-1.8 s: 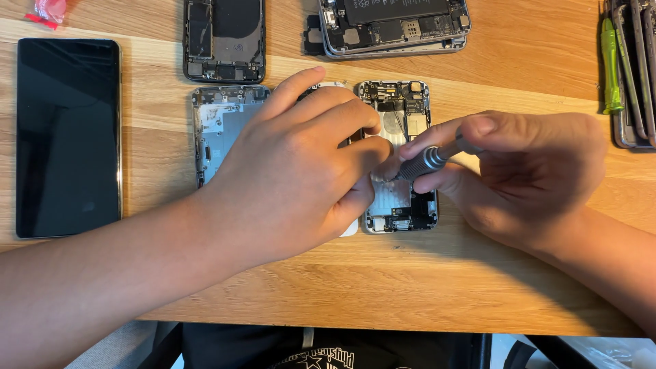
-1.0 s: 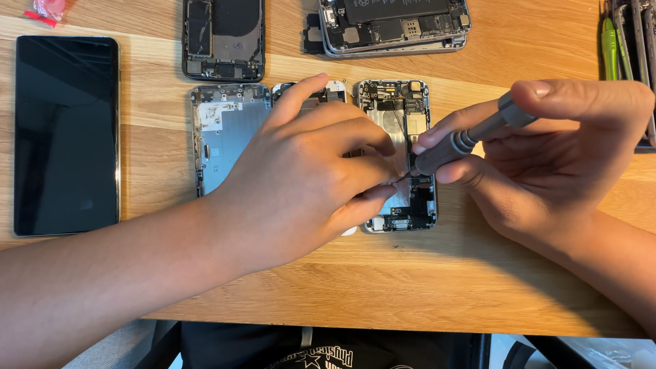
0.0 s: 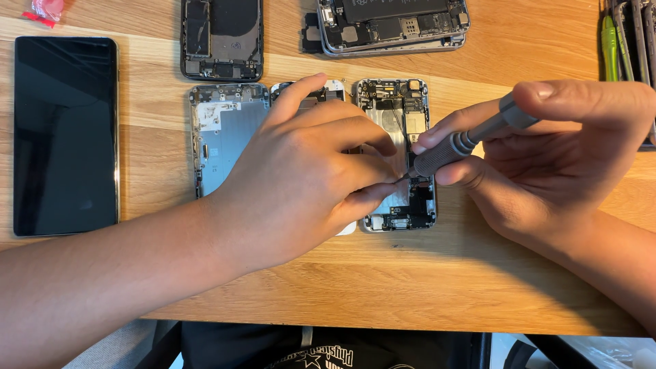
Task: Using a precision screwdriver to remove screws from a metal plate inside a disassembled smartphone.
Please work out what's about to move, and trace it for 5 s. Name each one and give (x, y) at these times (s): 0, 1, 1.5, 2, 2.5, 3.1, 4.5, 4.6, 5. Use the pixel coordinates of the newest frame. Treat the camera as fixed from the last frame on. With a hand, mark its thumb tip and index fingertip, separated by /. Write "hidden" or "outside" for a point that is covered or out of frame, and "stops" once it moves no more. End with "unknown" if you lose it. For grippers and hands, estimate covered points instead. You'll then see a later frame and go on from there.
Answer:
gray precision screwdriver: (460, 142) (466, 149) (457, 191) (431, 204) (429, 222) (426, 222) (425, 182) (421, 182) (450, 163)
left hand: (394, 197)/(394, 192) (396, 194)/(388, 194) (359, 174)/(377, 188) (365, 185)/(363, 192) (358, 190)/(367, 194) (360, 195)/(360, 189) (346, 167)/(357, 181) (348, 166)/(354, 183) (361, 183)/(386, 203)
right hand: (442, 153)/(534, 90) (445, 155)/(548, 89) (454, 218)/(515, 148) (433, 242)/(456, 181) (435, 222)/(461, 213) (439, 231)/(449, 225) (426, 207)/(461, 156) (425, 214)/(454, 155) (439, 183)/(528, 113)

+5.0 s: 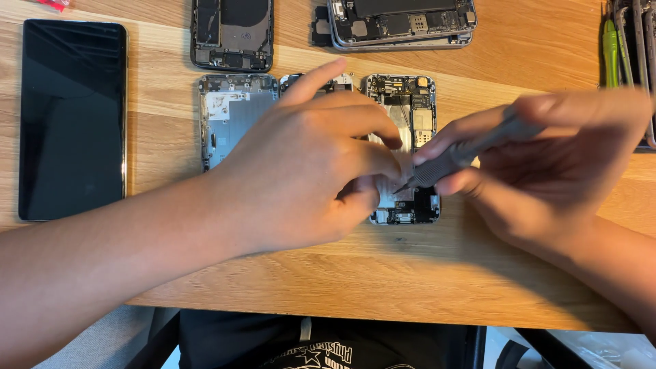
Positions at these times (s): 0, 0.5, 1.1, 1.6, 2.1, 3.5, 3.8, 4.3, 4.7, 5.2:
gray precision screwdriver: (460, 154) (484, 135) (483, 141) (513, 129) (462, 180) (453, 204) (450, 208) (447, 197) (482, 93) (456, 87)
left hand: (371, 173)/(394, 193) (404, 198)/(399, 192) (404, 196)/(406, 191) (396, 226)/(378, 196) (387, 212)/(380, 194) (381, 212)/(371, 194) (376, 221)/(373, 192) (381, 216)/(374, 195) (373, 130)/(378, 118) (386, 204)/(384, 105)
right hand: (448, 175)/(541, 104) (467, 163)/(570, 82) (465, 170)/(576, 91) (494, 165)/(603, 79) (461, 225)/(493, 151) (446, 236)/(486, 209) (451, 234)/(479, 214) (469, 219)/(468, 188) (463, 125)/(552, 53) (435, 101)/(528, 49)

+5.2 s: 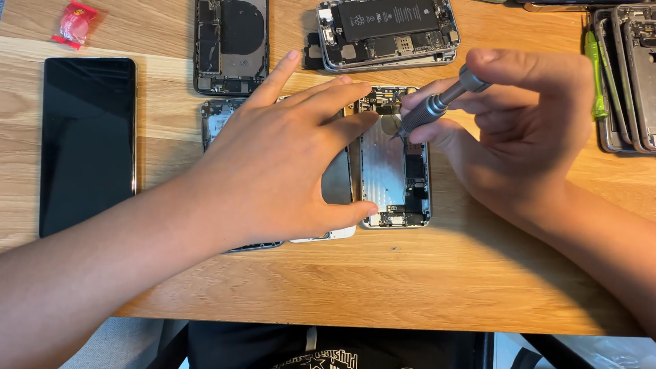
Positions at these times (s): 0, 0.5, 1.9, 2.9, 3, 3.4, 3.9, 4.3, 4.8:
gray precision screwdriver: (435, 106) (424, 114) (453, 120) (488, 89) (487, 85) (502, 72) (496, 82) (489, 88) (483, 93)
left hand: (376, 215)/(372, 123) (379, 214)/(380, 131) (380, 182)/(378, 180) (385, 225)/(384, 212) (393, 255)/(475, 246) unknown
right hand: (419, 118)/(493, 73) (408, 133)/(481, 85) (437, 154)/(526, 80) (471, 120)/(554, 52) (468, 115)/(543, 44) (483, 95)/(570, 33) (472, 107)/(560, 43) (472, 108)/(542, 50) (466, 115)/(535, 55)

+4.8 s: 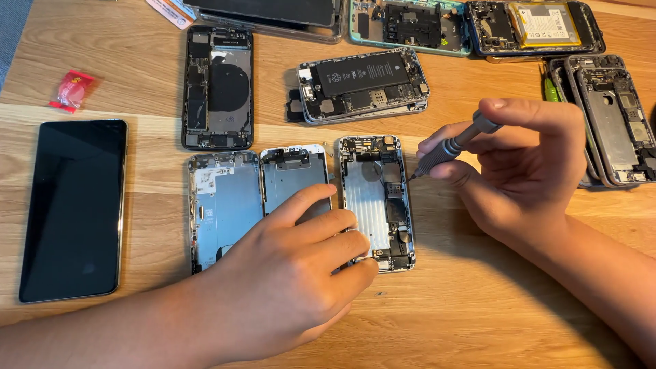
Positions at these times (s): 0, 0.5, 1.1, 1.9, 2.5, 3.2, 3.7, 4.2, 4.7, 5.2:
gray precision screwdriver: (451, 147) (454, 147) (441, 158) (435, 183) (435, 184) (434, 192) (428, 180) (385, 231) (406, 224) (434, 198)
left hand: (359, 271)/(346, 277) (359, 266)/(347, 272) (351, 258)/(343, 273) (354, 261)/(345, 274) (348, 257)/(338, 276) (324, 215)/(338, 225) (323, 217)/(339, 227) (332, 224)/(335, 234) (340, 235)/(354, 242) (367, 253)/(368, 246)
right hand: (439, 164)/(492, 115) (445, 170)/(495, 113) (436, 183)/(475, 126) (421, 210)/(465, 158) (431, 213)/(468, 168) (450, 189)/(461, 174) (421, 200)/(456, 159) (403, 250)/(410, 218) (402, 244)/(445, 186) (430, 224)/(496, 166)

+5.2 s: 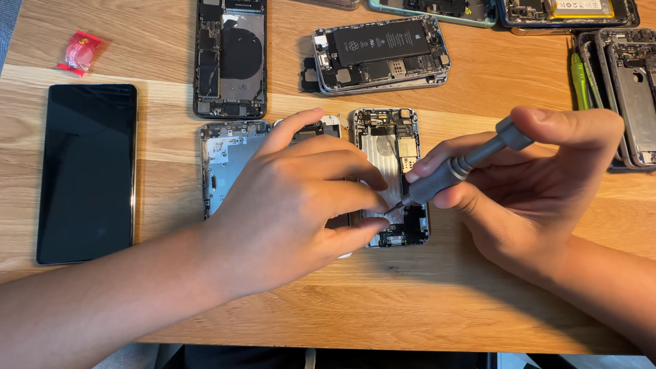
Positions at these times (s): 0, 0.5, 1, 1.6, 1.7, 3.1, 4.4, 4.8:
gray precision screwdriver: (457, 167) (458, 169) (455, 172) (464, 173) (462, 172) (469, 164) (459, 179) (453, 186)
left hand: (382, 225)/(384, 217) (387, 221)/(384, 208) (392, 217)/(383, 209) (389, 219)/(382, 211) (390, 219)/(382, 211) (366, 239)/(365, 218) (361, 238)/(363, 212) (361, 240)/(364, 211)
right hand: (450, 194)/(528, 131) (446, 197)/(529, 133) (439, 198)/(533, 140) (445, 191)/(547, 137) (445, 191)/(546, 136) (456, 182)/(521, 115) (463, 206)/(490, 143) (459, 194)/(483, 164)

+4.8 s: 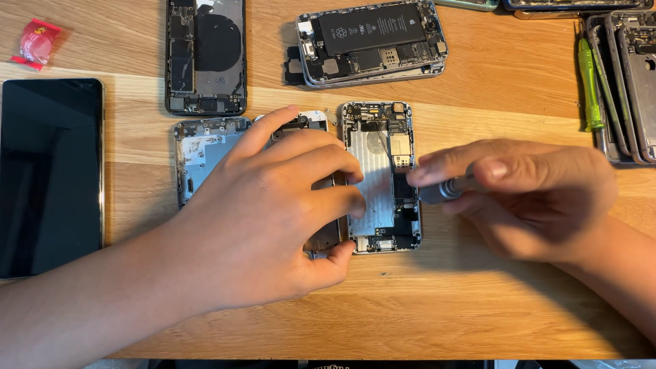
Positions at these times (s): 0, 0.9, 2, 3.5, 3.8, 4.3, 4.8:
gray precision screwdriver: (449, 189) (448, 189) (453, 178) (490, 204) (486, 206) (494, 182) (462, 170)
left hand: (349, 247)/(353, 215) (352, 247)/(356, 217) (352, 246)/(357, 215) (392, 237)/(389, 234) (392, 237)/(386, 234) (375, 239)/(379, 209) (366, 228)/(369, 216)
right hand: (456, 196)/(481, 168) (458, 219)/(477, 180) (450, 197)/(491, 152) (454, 229)/(535, 151) (444, 232)/(604, 169) (462, 205)/(580, 137) (446, 198)/(504, 138)

